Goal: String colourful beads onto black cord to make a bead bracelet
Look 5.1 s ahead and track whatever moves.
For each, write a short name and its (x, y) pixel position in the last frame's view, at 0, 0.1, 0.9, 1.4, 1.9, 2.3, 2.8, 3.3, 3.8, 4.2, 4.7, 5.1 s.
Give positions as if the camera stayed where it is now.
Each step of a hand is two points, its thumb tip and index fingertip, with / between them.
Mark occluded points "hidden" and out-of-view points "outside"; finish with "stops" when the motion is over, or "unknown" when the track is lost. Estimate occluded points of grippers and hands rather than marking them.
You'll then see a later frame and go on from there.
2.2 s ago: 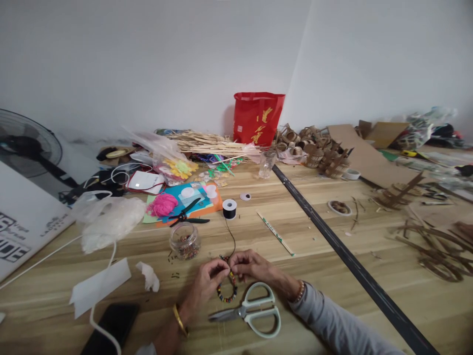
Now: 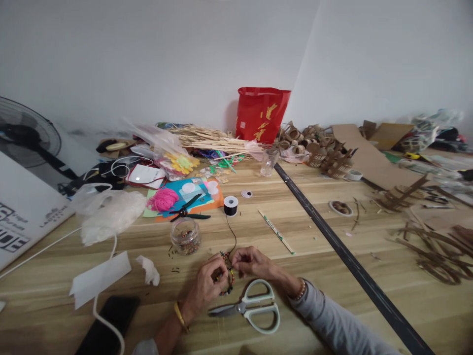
left hand: (227, 271)/(225, 279) (228, 270)/(226, 279) (228, 266)/(227, 274) (230, 266)/(230, 267) (229, 268)/(225, 268) (228, 265)/(226, 269) (228, 268)/(227, 272) (232, 272)/(229, 275) (230, 266)/(227, 270) (229, 265)/(228, 271) (229, 264)/(229, 270) (229, 264)/(226, 268)

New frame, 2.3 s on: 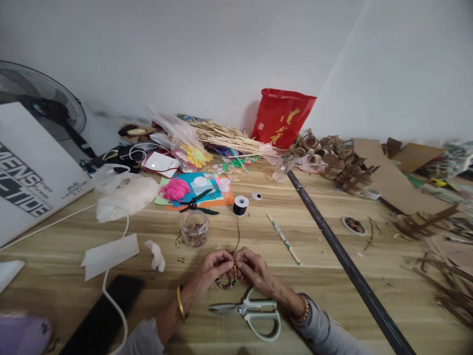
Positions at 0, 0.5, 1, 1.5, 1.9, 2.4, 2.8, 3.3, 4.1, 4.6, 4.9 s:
colourful bead bracelet on black cord: (227, 277) (230, 281) (231, 281) (231, 278) (233, 275) (235, 274) (231, 277) (236, 273) (238, 273) (241, 272) (237, 256)
left hand: (236, 264)/(233, 267) (237, 267)/(233, 271) (240, 272)/(236, 274) (238, 265)/(234, 269) (236, 264)/(235, 270) (237, 263)/(236, 269) (237, 263)/(233, 267) (240, 260)/(237, 265) (244, 257)/(243, 264) (245, 257)/(241, 265) (238, 250)/(233, 258)
right hand: (237, 263)/(237, 268) (238, 265)/(239, 271) (238, 266)/(238, 271) (237, 264)/(237, 267) (239, 267)/(240, 271) (240, 262)/(240, 268) (240, 257)/(243, 267) (252, 244)/(248, 253) (251, 241)/(252, 251) (252, 240)/(254, 250) (253, 239)/(255, 248)

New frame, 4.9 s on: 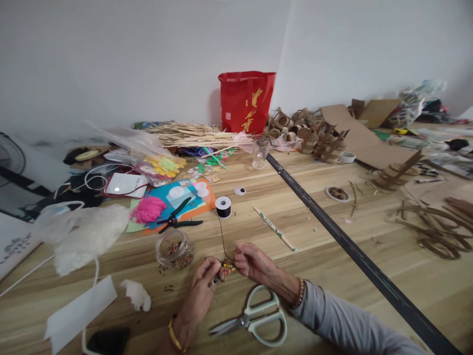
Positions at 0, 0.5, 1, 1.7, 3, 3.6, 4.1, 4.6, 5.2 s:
colourful bead bracelet on black cord: (224, 271) (226, 272) (226, 281) (225, 291) (224, 293) (228, 294) (230, 295) (227, 299) (224, 296)
left hand: (223, 264)/(221, 273) (234, 278)/(229, 267) (238, 282)/(235, 276) (234, 278)/(232, 281) (233, 280)/(233, 277) (237, 283)/(233, 280) (234, 283)/(234, 290) (236, 287)/(235, 296) (232, 278)/(228, 280)
right hand: (236, 246)/(243, 253) (237, 249)/(244, 256) (237, 250)/(241, 259) (236, 253)/(239, 262) (237, 251)/(237, 258) (236, 252)/(237, 259) (236, 253)/(238, 261) (233, 256)/(237, 264) (238, 252)/(236, 244)

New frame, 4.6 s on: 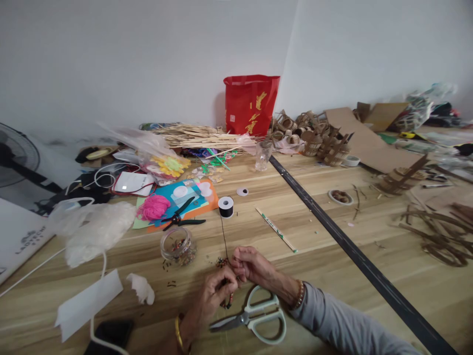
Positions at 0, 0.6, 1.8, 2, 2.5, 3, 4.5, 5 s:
colourful bead bracelet on black cord: (228, 294) (225, 292) (221, 293) (221, 293) (220, 293) (221, 294) (225, 286) (227, 281)
left hand: (237, 283)/(236, 292) (233, 275)/(229, 277) (230, 276)/(225, 277) (230, 276)/(225, 276) (230, 275)/(227, 277) (231, 277)/(229, 283) (232, 279)/(228, 279) (229, 281)/(231, 283)
right hand: (235, 253)/(238, 261) (240, 250)/(238, 242) (227, 274)/(224, 280) (226, 274)/(226, 279) (227, 273)/(229, 278) (227, 274)/(231, 277) (233, 275)/(229, 277) (230, 297)/(222, 273)

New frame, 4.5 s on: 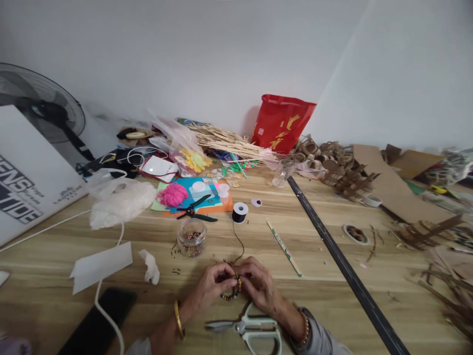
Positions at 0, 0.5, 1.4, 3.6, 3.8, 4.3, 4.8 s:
crumpled white tissue: (150, 267) (150, 267) (154, 261) (171, 322) (152, 274) (142, 266) (139, 270)
left hand: (240, 282)/(234, 281) (236, 283)/(237, 286) (154, 268)/(152, 272) (176, 297)/(176, 291) (153, 279)/(154, 270) (137, 271)/(142, 261) (231, 285)/(234, 272)
right hand: (241, 278)/(237, 279) (236, 299)/(232, 273) (238, 288)/(230, 288) (238, 285)/(229, 285) (237, 284)/(230, 284) (237, 282)/(236, 279) (239, 286)/(236, 278)

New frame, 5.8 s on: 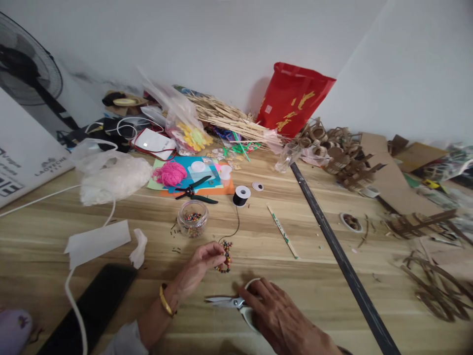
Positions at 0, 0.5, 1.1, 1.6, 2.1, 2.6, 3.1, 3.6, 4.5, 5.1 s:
colourful bead bracelet on black cord: (224, 259) (219, 258) (217, 261) (219, 265) (220, 264) (220, 264) (223, 253) (215, 255) (215, 255) (220, 260)
pale green scissors: (242, 304) (267, 290) (244, 260) (237, 259) (235, 259) (234, 260) (230, 274) (243, 259) (246, 261) (245, 265)
left hand: (228, 258)/(226, 258) (224, 252)/(220, 251) (222, 252)/(220, 250) (223, 254)/(224, 251) (223, 253)/(223, 250) (224, 253)/(222, 250) (222, 253)/(220, 246) (216, 245)/(215, 243) (220, 247)/(217, 242) (224, 251)/(220, 244)
right hand: (259, 316)/(235, 293) (280, 307)/(264, 286) (241, 288)/(241, 249) (234, 277)/(231, 250) (233, 274)/(229, 251) (234, 273)/(228, 249) (234, 286)/(223, 261) (240, 277)/(233, 256) (246, 278)/(237, 262) (247, 283)/(235, 266)

